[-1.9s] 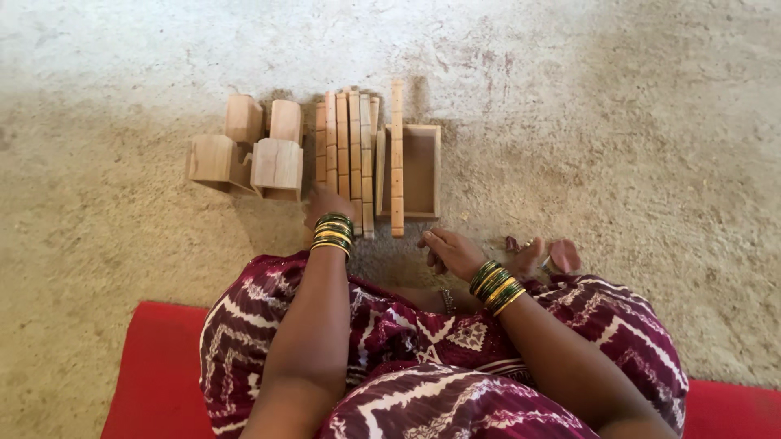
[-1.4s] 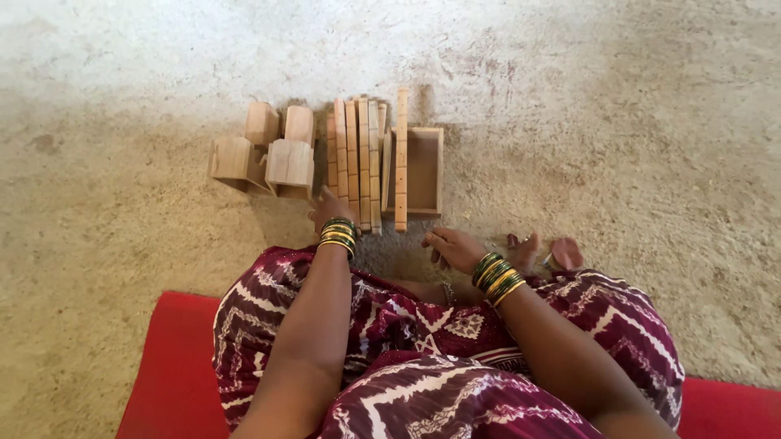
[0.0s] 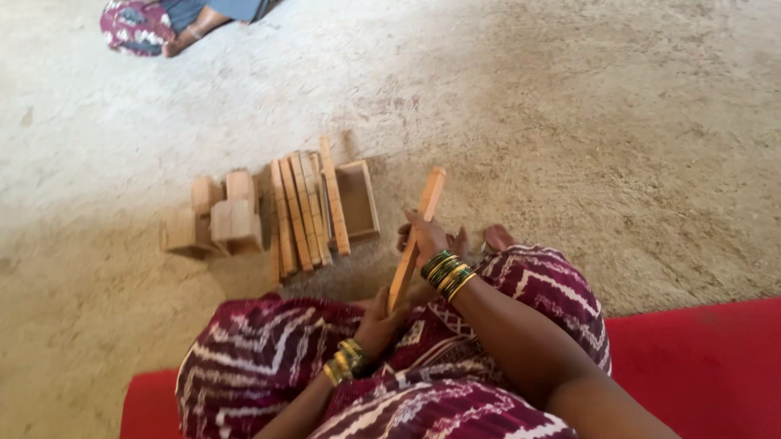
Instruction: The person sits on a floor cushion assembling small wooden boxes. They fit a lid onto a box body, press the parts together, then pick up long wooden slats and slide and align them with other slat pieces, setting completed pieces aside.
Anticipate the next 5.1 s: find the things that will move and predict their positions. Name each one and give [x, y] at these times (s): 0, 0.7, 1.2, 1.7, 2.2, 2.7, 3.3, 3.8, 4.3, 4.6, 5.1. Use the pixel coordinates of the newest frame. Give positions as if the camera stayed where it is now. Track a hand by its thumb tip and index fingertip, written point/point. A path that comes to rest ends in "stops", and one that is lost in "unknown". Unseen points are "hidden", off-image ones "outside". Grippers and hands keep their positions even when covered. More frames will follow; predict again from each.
orange-toned grooved wooden slat: [415, 241] [428, 230] [429, 234] [431, 242] [419, 233] [363, 257] [294, 210] [348, 201] stops
grooved wooden slat with small holes: [283, 217] [283, 217] [283, 217] [283, 217] [283, 217] [283, 217] [283, 217] [283, 217] [285, 216] [282, 214] [279, 201]
left hand: [403, 303]/[408, 297] [396, 293]/[406, 299] [397, 296]/[394, 298] [403, 297]/[414, 326] [396, 293]/[404, 293] [356, 255]/[363, 255] [313, 234]/[313, 223] [354, 238]/[341, 232] [323, 266]/[294, 247] [317, 270]/[293, 248] [302, 220]/[309, 225]
right hand: [409, 209]/[409, 214] [451, 165]/[456, 168] [457, 168]/[460, 178] [460, 163]/[459, 171] [421, 198]/[423, 208] [349, 284]/[351, 269] [368, 287]/[369, 281] [371, 246]/[377, 220] [380, 240]/[383, 225] [393, 215]/[385, 214] [401, 211]/[390, 217]

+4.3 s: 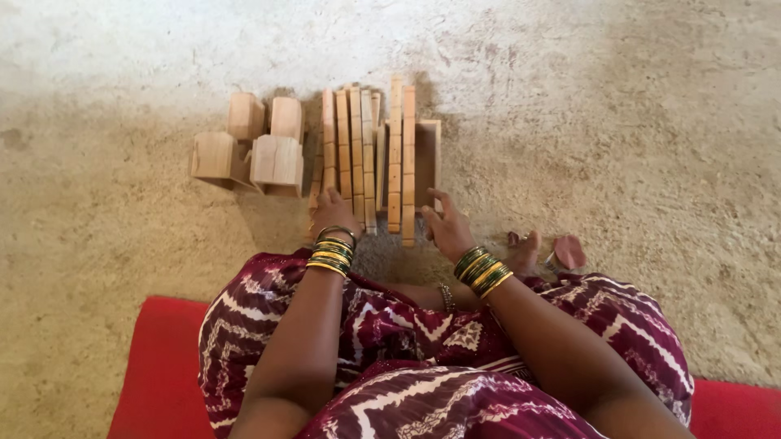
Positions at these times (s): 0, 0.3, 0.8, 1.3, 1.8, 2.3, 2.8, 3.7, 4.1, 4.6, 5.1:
grooved wooden slat with small holes: [330, 159] [326, 156] [330, 145] [491, 164] [517, 183] [504, 185] [520, 194] [531, 202] [530, 203] [517, 215] [522, 215]
left hand: [354, 218]/[327, 190] [348, 221]/[326, 190] [345, 166]/[351, 172] [464, 231]/[456, 235] [467, 245]/[470, 267] [467, 249]/[465, 266] [479, 281]/[476, 282] [477, 272]/[476, 285] [479, 280]/[483, 274] [476, 264]/[480, 297] [485, 276]/[491, 302]
right hand: [426, 210]/[431, 192] [450, 189]/[440, 184] [460, 186]/[445, 189] [523, 161]/[490, 157] [535, 135]/[527, 138] [497, 156]/[493, 163] [547, 129]/[546, 143] [588, 123]/[590, 132] [585, 123]/[591, 134] [579, 123]/[567, 138] [603, 118]/[573, 140]

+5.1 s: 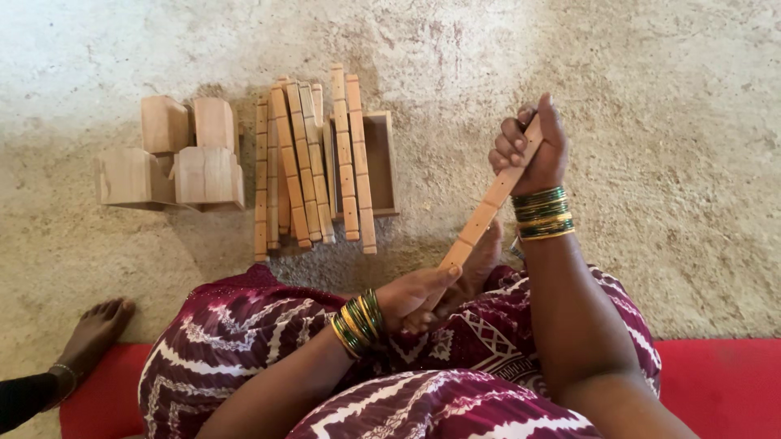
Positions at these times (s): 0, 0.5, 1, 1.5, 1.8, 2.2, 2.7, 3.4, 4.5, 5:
grooved wooden slat with small holes: [486, 210] [454, 167] [275, 214] [270, 217] [277, 188] [259, 178] [268, 177] [387, 139] [372, 156] [372, 156]
long grooved wooden slat: [261, 180] [261, 180] [261, 180] [261, 180] [261, 180] [261, 180] [261, 180] [261, 180] [247, 183] [243, 195]
left hand: [453, 270]/[462, 294] [432, 227]/[424, 204] [215, 165]/[241, 210] [176, 166]/[203, 196] [251, 162]/[285, 177] [219, 167]/[266, 187] [245, 172]/[289, 193] [308, 145]/[304, 137] [301, 202]/[274, 197] [289, 189]/[278, 199]
right hand: [554, 96]/[527, 121] [431, 152]/[433, 164] [369, 250]/[378, 240] [369, 248]/[377, 238] [359, 261]/[372, 251] [356, 250]/[359, 248] [393, 212]/[378, 225] [405, 186]/[412, 163] [464, 202]/[455, 202] [449, 201]/[441, 204]

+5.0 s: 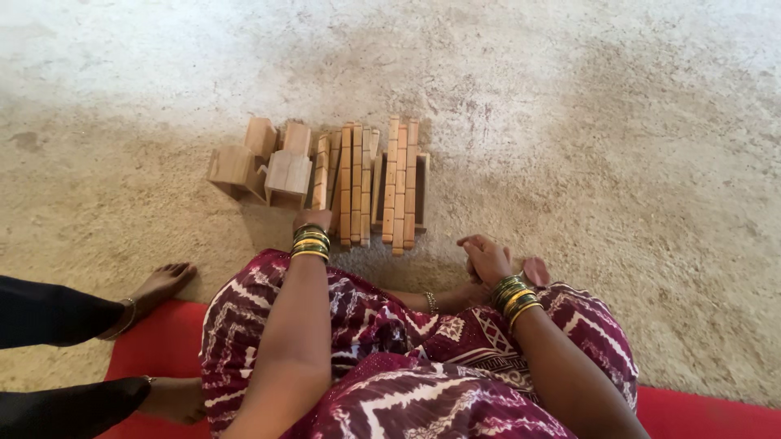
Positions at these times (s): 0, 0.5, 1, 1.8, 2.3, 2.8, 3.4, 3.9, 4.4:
long grooved wooden slat: [320, 180] [404, 178] [428, 254] [437, 232] [440, 237] [413, 225] [413, 225] [420, 252] [402, 234]
left hand: [332, 209]/[321, 217] [377, 222]/[392, 236] [406, 251]/[412, 256] [401, 211]/[413, 220] [404, 215]/[410, 219] [383, 202]/[386, 207] [371, 195]/[366, 208] [340, 193]/[359, 229] [328, 172]/[336, 195]
right hand: [465, 240]/[458, 243] [463, 239]/[465, 250] [474, 233]/[481, 235] [434, 233]/[429, 225] [431, 237]/[434, 228] [472, 240]/[481, 238] [482, 263]/[490, 256] [427, 253]/[442, 258] [481, 274]/[489, 262]

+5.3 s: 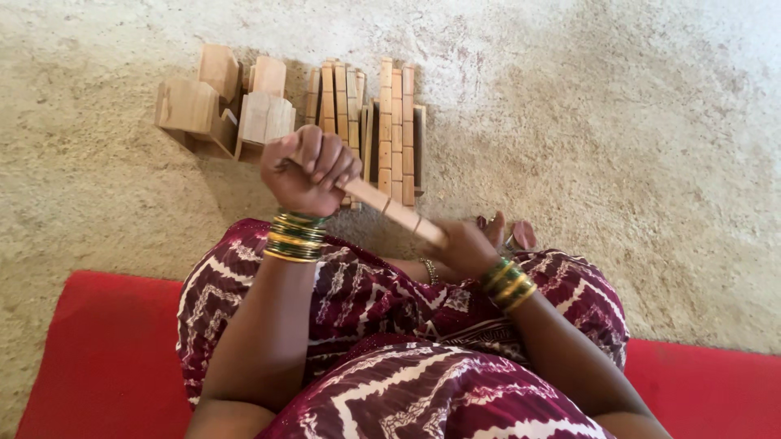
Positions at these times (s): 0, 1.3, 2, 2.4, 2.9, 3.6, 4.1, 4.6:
long grooved wooden slat: [372, 198] [346, 164] [427, 218] [444, 249] [452, 261] [436, 252] [418, 203] [433, 149]
left hand: [297, 136]/[300, 164] [330, 152]/[365, 187] [428, 193]/[443, 209] [452, 231]/[456, 244] [468, 259]/[465, 261] [460, 235]/[453, 258] [427, 202]/[416, 184] [422, 199]/[408, 177]
right hand: [423, 248]/[432, 243] [427, 233]/[411, 238] [407, 259]/[392, 233] [476, 195]/[466, 171] [549, 184]/[532, 181] [519, 181]/[507, 203] [435, 222]/[425, 206] [429, 206]/[447, 174]

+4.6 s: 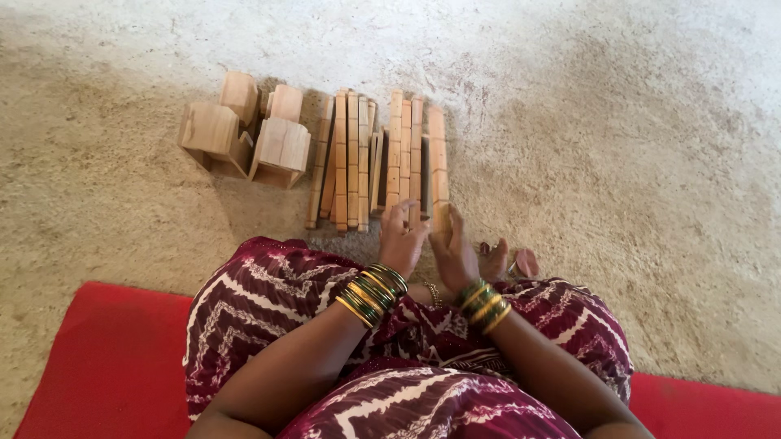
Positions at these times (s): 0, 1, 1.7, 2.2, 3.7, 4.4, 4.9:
long grooved wooden slat: [439, 177] [423, 179] stops
thin grooved wooden slat: [320, 162] [320, 162] [316, 158] [317, 157] [455, 208] [418, 157] [416, 153]
left hand: [427, 224]/[413, 203] [346, 167]/[348, 161] [322, 204]/[299, 193] [315, 194]/[292, 202] [405, 263]/[400, 249] [414, 251]/[403, 232] [411, 251]/[406, 232]
right hand: [433, 232]/[451, 201] [474, 235]/[463, 231] [441, 246]/[440, 242] [426, 244]/[424, 241] [478, 220]/[469, 210] [426, 254]/[425, 239] [423, 260]/[420, 253]

